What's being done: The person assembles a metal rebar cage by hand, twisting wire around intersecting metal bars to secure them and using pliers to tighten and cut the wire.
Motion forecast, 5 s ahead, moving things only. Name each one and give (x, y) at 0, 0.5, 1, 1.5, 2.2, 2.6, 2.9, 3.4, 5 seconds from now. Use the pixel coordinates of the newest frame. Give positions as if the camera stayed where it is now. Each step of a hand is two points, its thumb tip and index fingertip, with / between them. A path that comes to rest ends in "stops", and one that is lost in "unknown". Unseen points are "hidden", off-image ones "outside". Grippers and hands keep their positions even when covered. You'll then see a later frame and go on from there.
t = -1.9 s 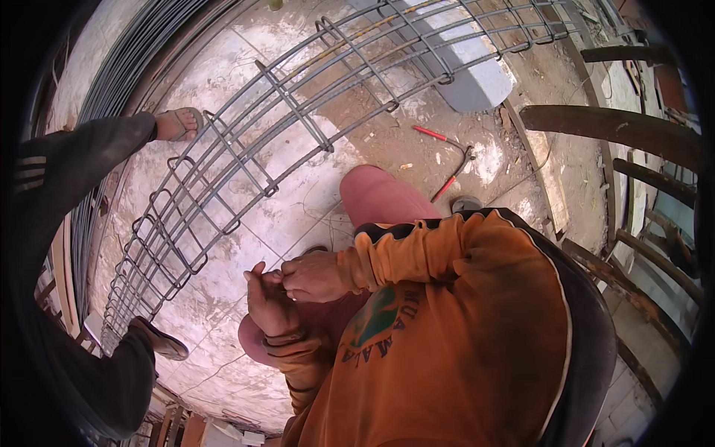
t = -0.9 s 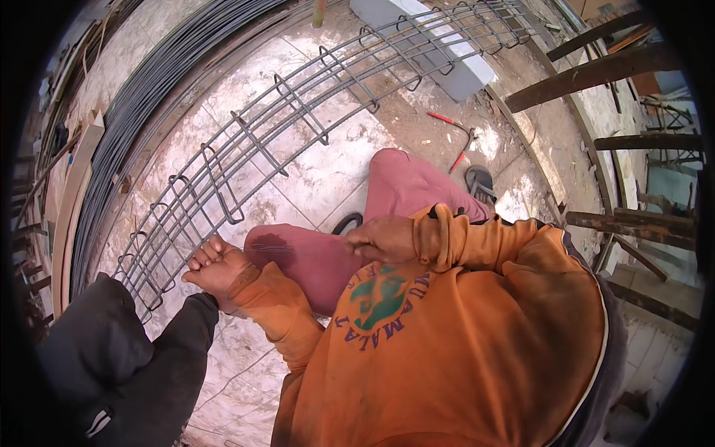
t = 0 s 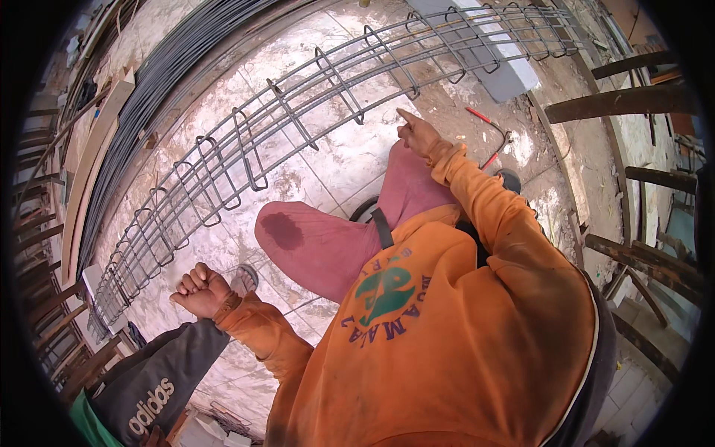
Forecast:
short piece of thin tie wire: hidden hidden (227, 206) (287, 165) (321, 175) (325, 166) (325, 162) (317, 159) (302, 161)
left hand: (168, 296)/(185, 292) (188, 268)/(211, 271) (225, 199)/(247, 206) (306, 162)/(315, 152) (330, 178)/(342, 175) (328, 181)/(338, 171) (322, 170)/(330, 162) (310, 159)/(320, 153) (298, 171)/(303, 162)
right hand: (399, 130)/(398, 114) (393, 77)/(397, 59) (336, 110)/(340, 89) (339, 193)/(340, 200) (325, 179)/(328, 151) (324, 163)/(318, 163) (327, 170)/(328, 178) (316, 164)/(319, 175) (448, 209)/(438, 197)

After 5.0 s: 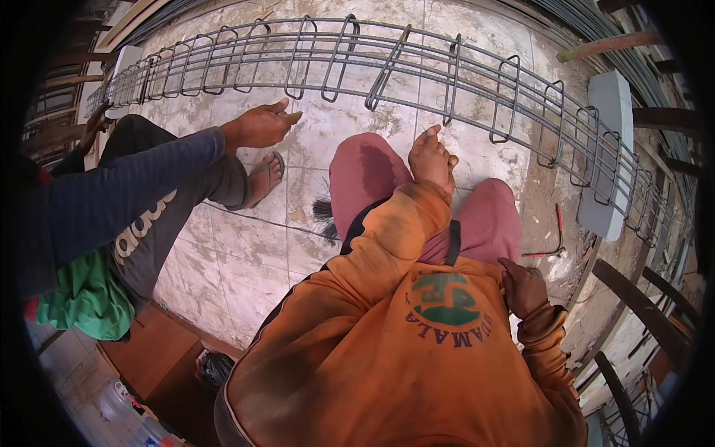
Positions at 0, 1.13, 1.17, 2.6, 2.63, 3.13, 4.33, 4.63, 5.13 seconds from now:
short piece of thin tie wire: (438, 126) hidden hidden (449, 115) (449, 116) (445, 114) (438, 118) (436, 120) (435, 127)
rectangular steel stirrup: (388, 67) (388, 67) (388, 67) (447, 79) (447, 78) (446, 77) (428, 75) (429, 75) (436, 78)
left hand: (428, 130)/(436, 128) (412, 127)/(425, 122) (413, 125)/(426, 119) (456, 112)/(451, 109) (456, 112)/(451, 109) (448, 111)/(445, 107) (436, 122)/(435, 119) (437, 127)/(435, 121) (434, 133)/(433, 128)
right hand: (507, 272)/(506, 256) (467, 164)/(462, 157) (466, 162)/(461, 155) (452, 122)/(445, 111) (453, 122)/(445, 111) (450, 124)/(445, 114) (441, 121)/(443, 112) (440, 122)/(439, 117) (442, 122)/(441, 125)

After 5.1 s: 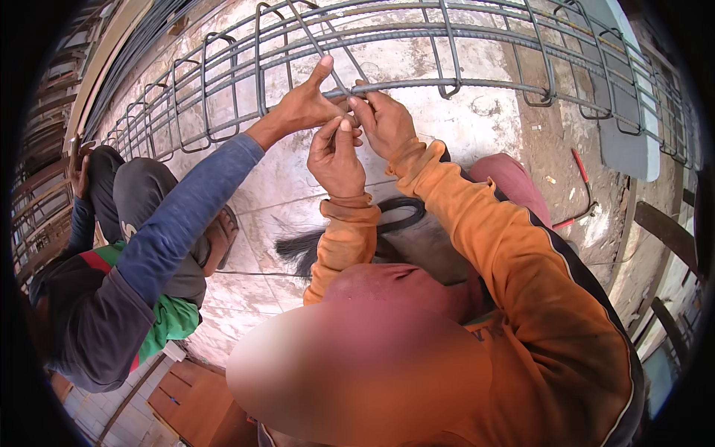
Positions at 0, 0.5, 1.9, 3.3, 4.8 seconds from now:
short piece of thin tie wire: (347, 112) (351, 105) (350, 104) (355, 104) (349, 75)
rectangular steel stirrup: (330, 47) (355, 52) (348, 55) (337, 78) (332, 44)
left hand: (345, 123)/(343, 117) (353, 120)/(346, 114) (348, 121)/(346, 116) (342, 117)/(349, 113) (330, 113)/(337, 112)

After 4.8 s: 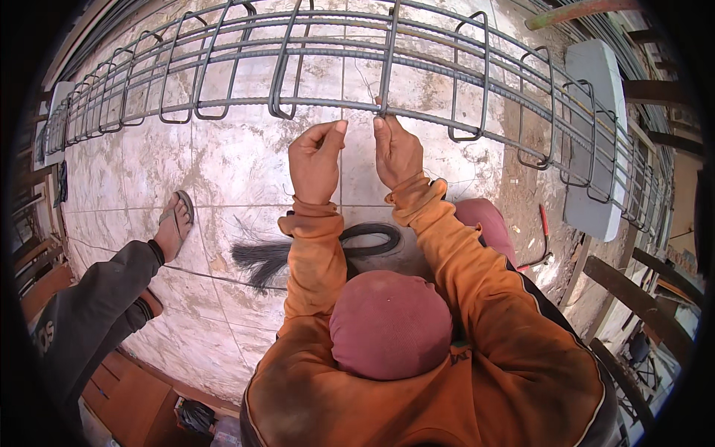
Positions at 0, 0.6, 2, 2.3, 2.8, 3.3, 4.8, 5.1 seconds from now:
short piece of thin tie wire: (370, 92) (364, 101) (365, 111) (365, 109) (367, 113) (373, 112) (382, 102) (379, 101)
rectangular steel stirrup: (388, 58) (383, 58) (386, 59) (386, 58) (385, 61) (388, 59) (375, 80) (374, 75)
left hand: (340, 125)/(345, 126) (365, 105)/(349, 114) (359, 112)/(364, 104) (359, 96)/(362, 88) (332, 96)/(345, 81) (367, 116)/(372, 110) (381, 96)/(384, 100) (376, 101)/(378, 103)
right hand: (380, 120)/(377, 115) (370, 122)/(367, 122) (372, 120)/(372, 130) (370, 122)/(370, 131) (372, 122)/(371, 132) (371, 121)/(370, 127) (393, 113)/(403, 92) (381, 97)/(391, 104)

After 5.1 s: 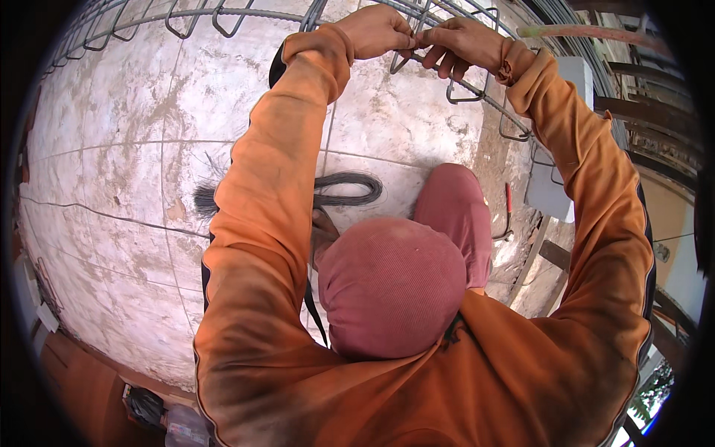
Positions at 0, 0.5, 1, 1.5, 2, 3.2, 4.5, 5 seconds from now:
red-handled pliers: (508, 221) (508, 221) (508, 221) (508, 221) (508, 221) (508, 221) (519, 231) (664, 178)
short piece of thin tie wire: (412, 47) (414, 43) (413, 49) (414, 51) (418, 56) (410, 65) hidden hidden
rectangular steel stirrup: (416, 25) (415, 27) (413, 32) (414, 37) (405, 62) (417, 23) (415, 30) (415, 30)
left hand: (409, 46)/(406, 50) (409, 38)/(409, 41) (407, 38)/(406, 39) (411, 35)/(410, 36) (437, 43)/(437, 44) (392, 71)/(393, 65) outside (682, 179)/(665, 138)
right hand: (422, 41)/(421, 52) (422, 52)/(436, 58) (428, 53)/(434, 57) (422, 57)/(428, 65) (424, 71)/(419, 73) (413, 60)/(433, 68) (512, 251)/(510, 253) (651, 238)/(659, 212)

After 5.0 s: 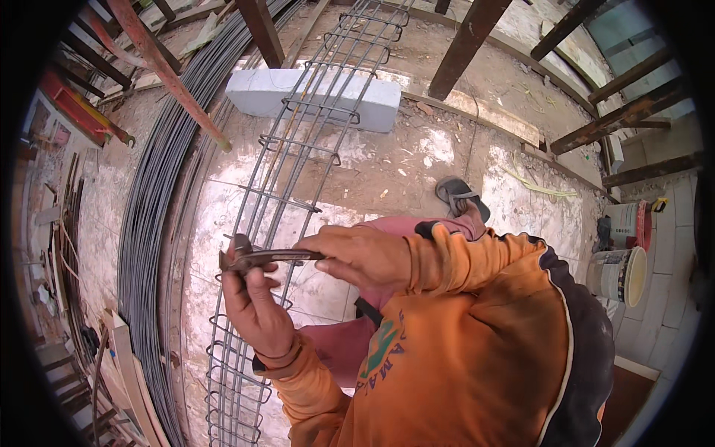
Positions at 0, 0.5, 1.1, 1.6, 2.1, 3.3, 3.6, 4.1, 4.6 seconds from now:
red-handled pliers: (268, 257) (327, 304) (281, 296) (279, 284) (278, 273) (260, 265) (255, 265) (267, 293) (254, 289)
left hand: (254, 270)/(235, 245) (308, 325)/(320, 319) (278, 317)/(288, 310) (281, 301)/(291, 284) (270, 285)/(277, 278) (262, 288)/(259, 269) (257, 288)/(254, 269) (284, 298)/(282, 278) (271, 274)/(276, 276)
right hand: (323, 271)/(299, 248) (337, 317)/(319, 310) (276, 309)/(272, 314) (273, 306)/(268, 312) (275, 298)/(269, 301) (244, 262)/(239, 276) (235, 258)/(234, 276) (246, 292)/(245, 300) (225, 286)/(228, 294)

